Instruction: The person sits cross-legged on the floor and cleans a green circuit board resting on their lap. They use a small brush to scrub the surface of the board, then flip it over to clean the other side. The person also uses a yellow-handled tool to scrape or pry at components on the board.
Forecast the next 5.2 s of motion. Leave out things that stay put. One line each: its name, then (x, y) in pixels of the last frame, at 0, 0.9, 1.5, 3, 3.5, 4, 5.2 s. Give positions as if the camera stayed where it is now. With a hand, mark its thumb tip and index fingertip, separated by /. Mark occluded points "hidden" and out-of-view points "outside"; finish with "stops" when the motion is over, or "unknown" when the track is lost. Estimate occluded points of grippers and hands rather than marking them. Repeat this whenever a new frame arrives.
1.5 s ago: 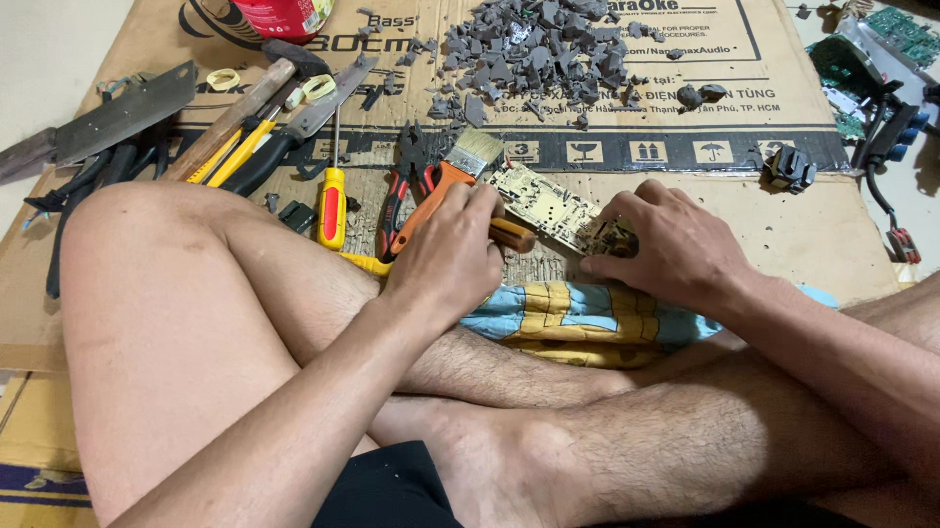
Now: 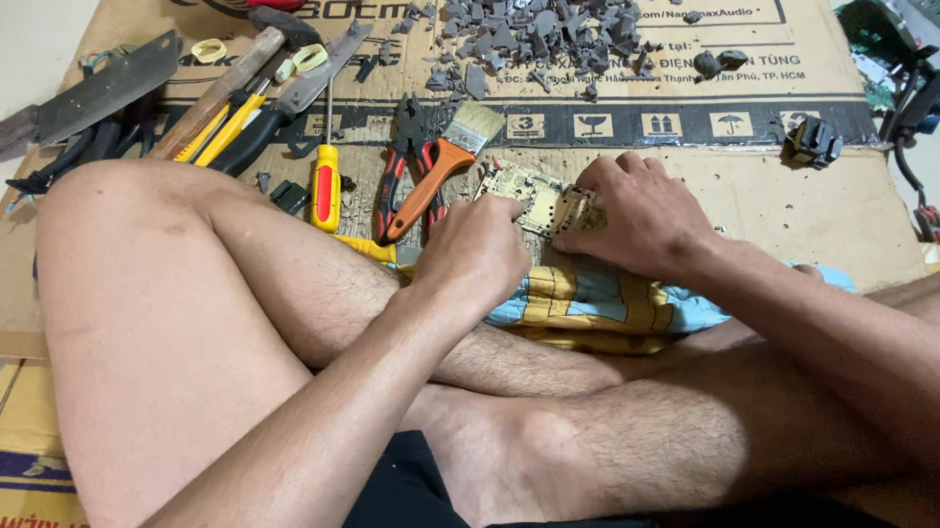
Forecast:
small scraping tool with yellow-brown handle: (520, 210) (528, 207) (534, 190) hidden hidden hidden hidden
left hand: (508, 240)/(525, 227) (527, 234)/(536, 223) (530, 237)/(534, 225) (518, 243)/(527, 229) (543, 259)/(552, 247) (521, 222)/(526, 205) (469, 222)/(489, 226)
right hand: (557, 244)/(587, 186) (559, 247)/(596, 188) (559, 245)/(595, 188) (563, 242)/(596, 191) (559, 246)/(595, 191) (555, 239)/(594, 188) (551, 240)/(568, 176)

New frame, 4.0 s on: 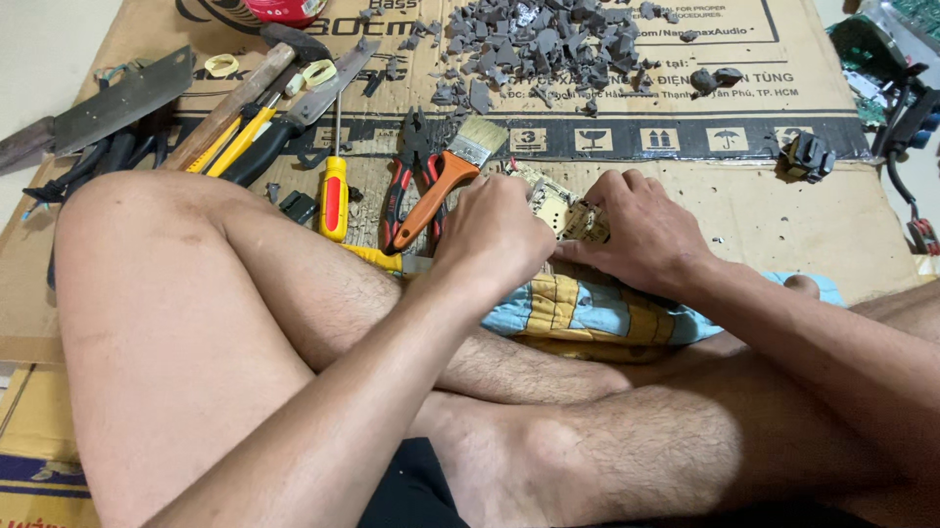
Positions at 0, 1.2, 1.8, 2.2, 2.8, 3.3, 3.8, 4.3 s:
small cream-colored circuit board: (558, 208) (542, 205) (542, 206) (544, 206) (553, 211) (546, 206) stops
small scraping tool with yellow-brown handle: hidden hidden (510, 227) (493, 179) hidden hidden (511, 217) hidden
left hand: (523, 232)/(527, 216) (472, 231)/(490, 235) (490, 255)/(508, 250) (473, 209)/(497, 220) (501, 223)/(504, 226) (512, 259)/(515, 257) (507, 234)/(526, 236) (489, 255)/(499, 263)
right hand: (555, 249)/(593, 198) (551, 250)/(567, 187) (553, 250)/(570, 188) (552, 249)/(580, 188) (554, 253)/(582, 199) stops

